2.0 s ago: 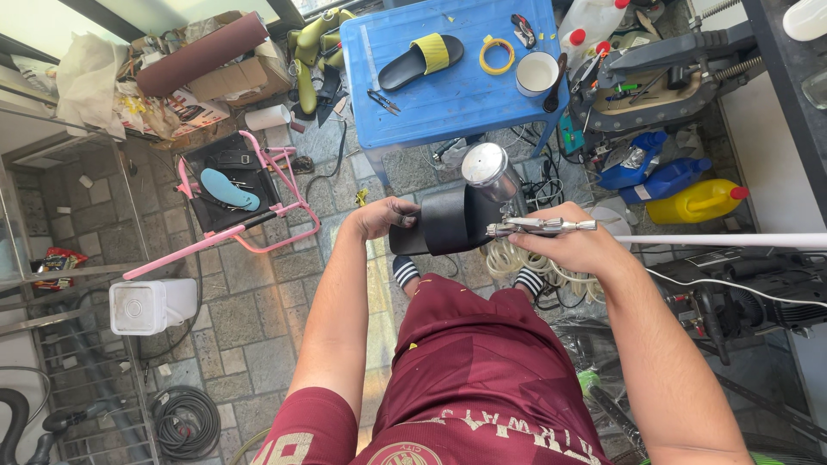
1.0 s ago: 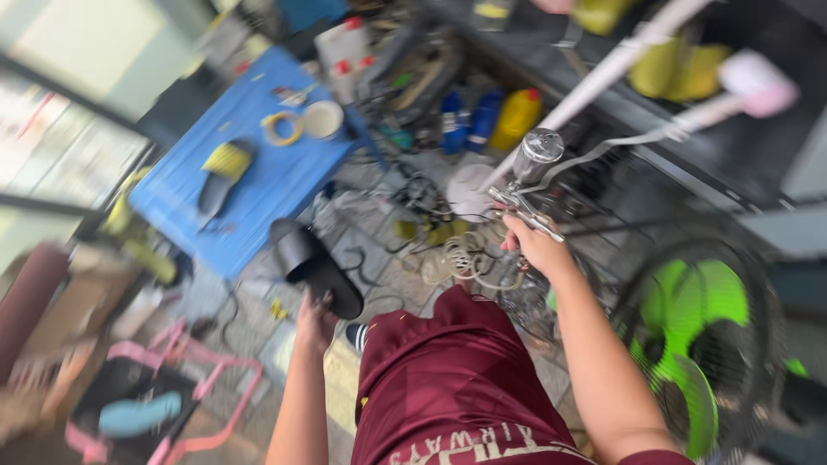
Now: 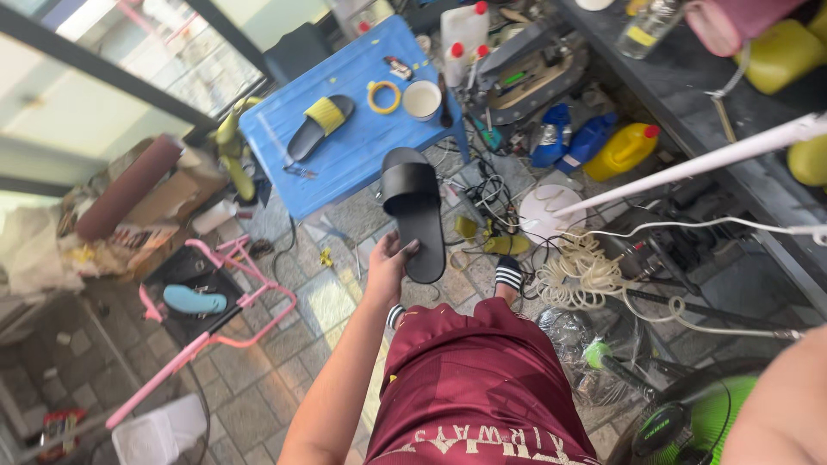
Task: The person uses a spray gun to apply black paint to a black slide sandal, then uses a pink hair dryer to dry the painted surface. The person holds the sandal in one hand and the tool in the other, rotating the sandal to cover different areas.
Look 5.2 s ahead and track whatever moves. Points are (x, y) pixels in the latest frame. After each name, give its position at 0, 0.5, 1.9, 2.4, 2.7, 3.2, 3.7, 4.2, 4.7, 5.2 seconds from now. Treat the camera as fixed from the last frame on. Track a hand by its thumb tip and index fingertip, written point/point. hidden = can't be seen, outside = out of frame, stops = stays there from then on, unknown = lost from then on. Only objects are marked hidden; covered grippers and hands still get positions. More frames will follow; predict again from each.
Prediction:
black slide sandal: (413, 213) (430, 200) (411, 192) (414, 197) (417, 189) (419, 190) (404, 200) (381, 201) (377, 196) (375, 204)
pink hair dryer: (771, 35) (771, 35) (771, 35) outside (802, 233) (575, 254) (464, 181) (447, 167) (439, 165) (421, 173)
left hand: (414, 247)/(409, 231) (424, 223)/(426, 218) (397, 210)/(400, 208) (396, 222)/(403, 211) (394, 218)/(404, 207) (394, 223)/(404, 215) (384, 228)/(393, 214) (367, 225)/(368, 212) (366, 236)/(362, 214) (369, 244)/(373, 223)
right hand: (807, 189)/outside (789, 192)/(806, 197) (749, 283)/(762, 301) (822, 215)/outside unknown

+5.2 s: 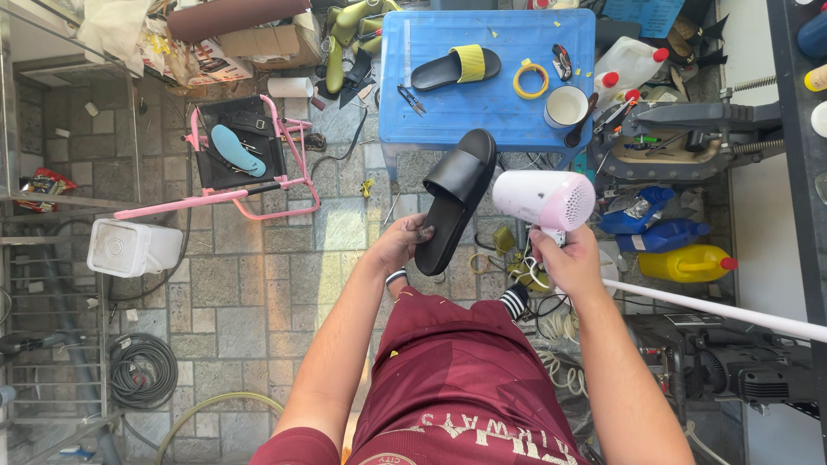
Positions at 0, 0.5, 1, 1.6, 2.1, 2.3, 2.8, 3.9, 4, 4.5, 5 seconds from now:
pink hair dryer: (545, 203) (541, 204) (519, 199) (526, 177) (526, 169) (531, 175) (518, 183) (532, 190) (531, 192) (540, 194) (538, 188)
left hand: (434, 233)/(443, 215) (438, 230)/(432, 207) (414, 220)/(421, 197) (420, 224)/(423, 199) (426, 225)/(421, 202) (432, 231)/(424, 210) (432, 235)/(431, 213) (433, 230)/(439, 216) stops
right hand: (535, 234)/(537, 222) (538, 233)/(543, 216) (522, 225)/(529, 204) (517, 214)/(524, 194) (519, 206)/(526, 193) (522, 213)/(526, 196) (524, 220)/(525, 201) (525, 224)/(526, 212) stops

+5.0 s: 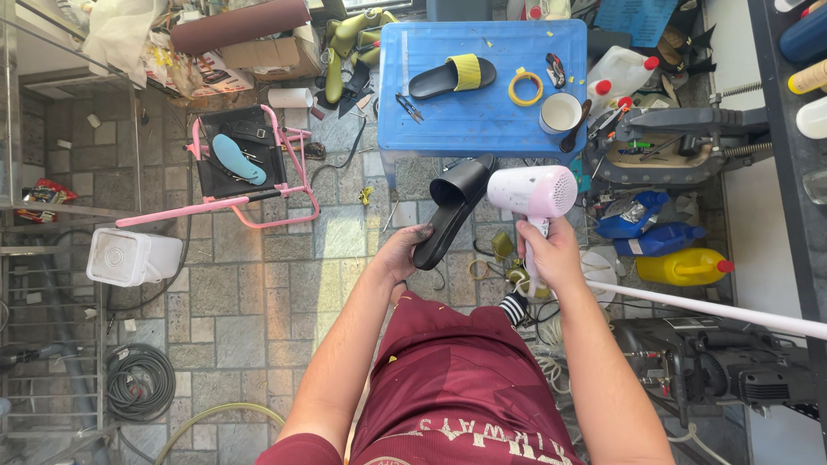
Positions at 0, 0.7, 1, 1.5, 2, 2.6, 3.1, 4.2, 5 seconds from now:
black slide sandal: (454, 211) (454, 210) (460, 198) (451, 187) (452, 183) (455, 181) (455, 178) (453, 190) (449, 198)
pink hair dryer: (532, 194) (527, 199) (541, 196) (519, 197) (509, 197) (495, 186) (495, 187) (523, 178) (519, 190)
left hand: (430, 230)/(438, 226) (433, 235)/(437, 217) (434, 229)/(432, 205) (420, 215)/(418, 192) (405, 209)/(418, 187) (412, 208)/(423, 186) (412, 209)/(422, 187) (430, 219)/(425, 199) (433, 217)/(431, 208)
right hand: (521, 225)/(523, 217) (522, 229)/(526, 216) (528, 227)/(530, 218) (509, 219)/(515, 205) (500, 223)/(509, 208) (490, 212)/(504, 199) (494, 210)/(508, 197) (509, 203)/(512, 201) (514, 216)/(525, 200)

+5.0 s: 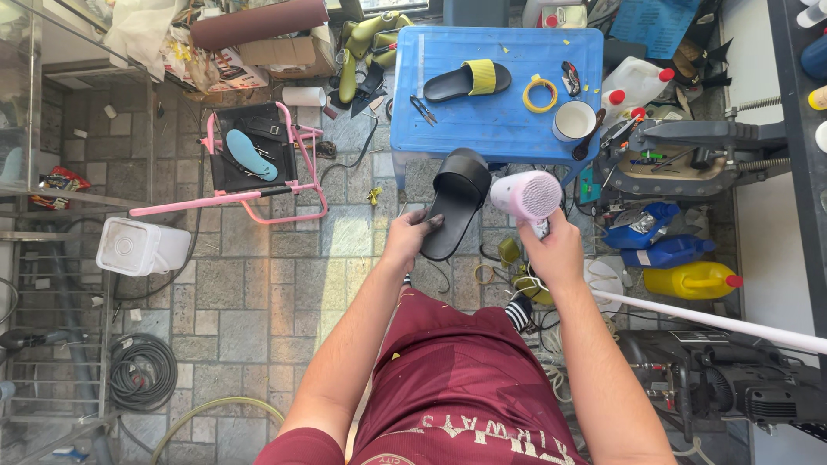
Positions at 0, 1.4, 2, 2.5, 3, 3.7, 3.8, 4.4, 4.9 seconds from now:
black slide sandal: (455, 203) (448, 227) (442, 221) (447, 218) (445, 219) (462, 211) (459, 211) (456, 225) (459, 216)
pink hair dryer: (526, 198) (489, 224) (484, 242) (489, 208) (501, 213) (526, 215) (517, 216) (512, 206) (538, 209)
left hand: (438, 221)/(437, 212) (434, 228)/(425, 217) (428, 212)/(399, 192) (435, 214)/(416, 191) (427, 211)/(406, 201) (440, 216)/(436, 218) (443, 216)/(439, 220) (439, 228)/(436, 230) (433, 240)/(439, 237)
right hand: (520, 223)/(532, 208) (496, 241)/(503, 222) (493, 254)/(498, 235) (496, 225)/(508, 213) (509, 233)/(516, 213) (529, 239)/(536, 221) (520, 236)/(529, 216) (519, 229)/(524, 214) (539, 232)/(541, 222)

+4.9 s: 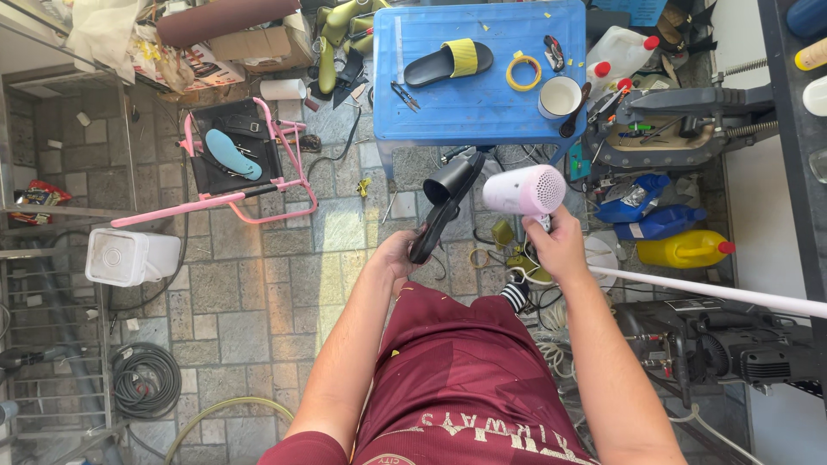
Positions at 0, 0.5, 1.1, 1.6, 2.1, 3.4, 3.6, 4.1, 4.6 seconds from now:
black slide sandal: (447, 204) (454, 203) (457, 191) (451, 195) (453, 190) (475, 174) (495, 166) (512, 149) (513, 156)
pink hair dryer: (526, 192) (540, 182) (508, 190) (493, 189) (507, 189) (547, 195) (570, 194) (587, 181) (589, 188)
left hand: (422, 230)/(429, 227) (438, 237)/(438, 221) (418, 223)/(417, 208) (416, 221)/(418, 206) (421, 221)/(416, 204) (468, 213)/(462, 194) (460, 193)/(441, 177) unknown
right hand: (528, 217)/(530, 206) (537, 210)/(539, 199) (507, 215)/(518, 198) (492, 214)/(505, 199) (504, 216)/(511, 204) (490, 217)/(512, 195) (511, 209)/(537, 200) (526, 191)/(554, 189) (527, 193)/(555, 187)

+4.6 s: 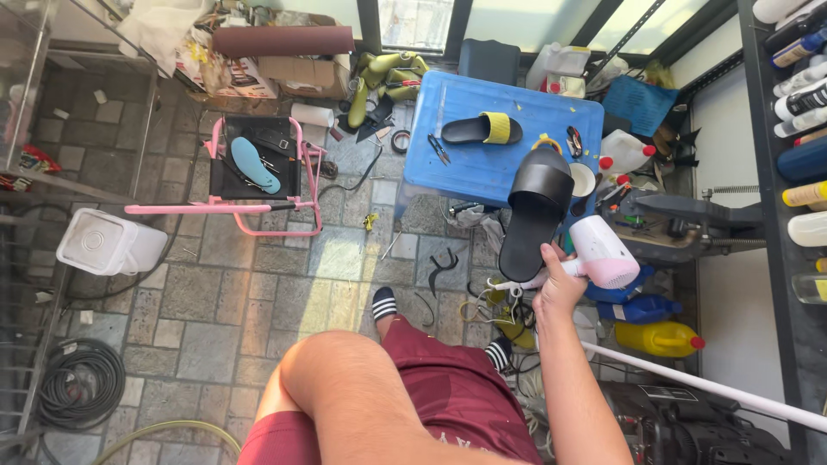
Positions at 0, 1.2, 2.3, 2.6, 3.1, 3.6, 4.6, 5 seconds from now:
black slide sandal: (535, 213) (463, 190) (459, 193) (452, 196) (447, 197) (444, 202) (452, 203) (454, 209)
pink hair dryer: (600, 254) (564, 194) (563, 187) (545, 190) (523, 192) (533, 190) (520, 200) (485, 220)
left hand: outside (437, 206)/(445, 199) (435, 229)/(427, 204) (422, 231)/(421, 206) (414, 234)/(414, 211) (412, 239)/(412, 216) (420, 240)/(421, 216) (420, 245)/(425, 224)
right hand: (543, 248)/(568, 248) (548, 219)/(550, 213) (552, 214)/(554, 212) (538, 216)/(537, 212) (523, 217)/(516, 220) (527, 216)/(525, 211) (511, 230)/(518, 214) (484, 245)/(492, 231)

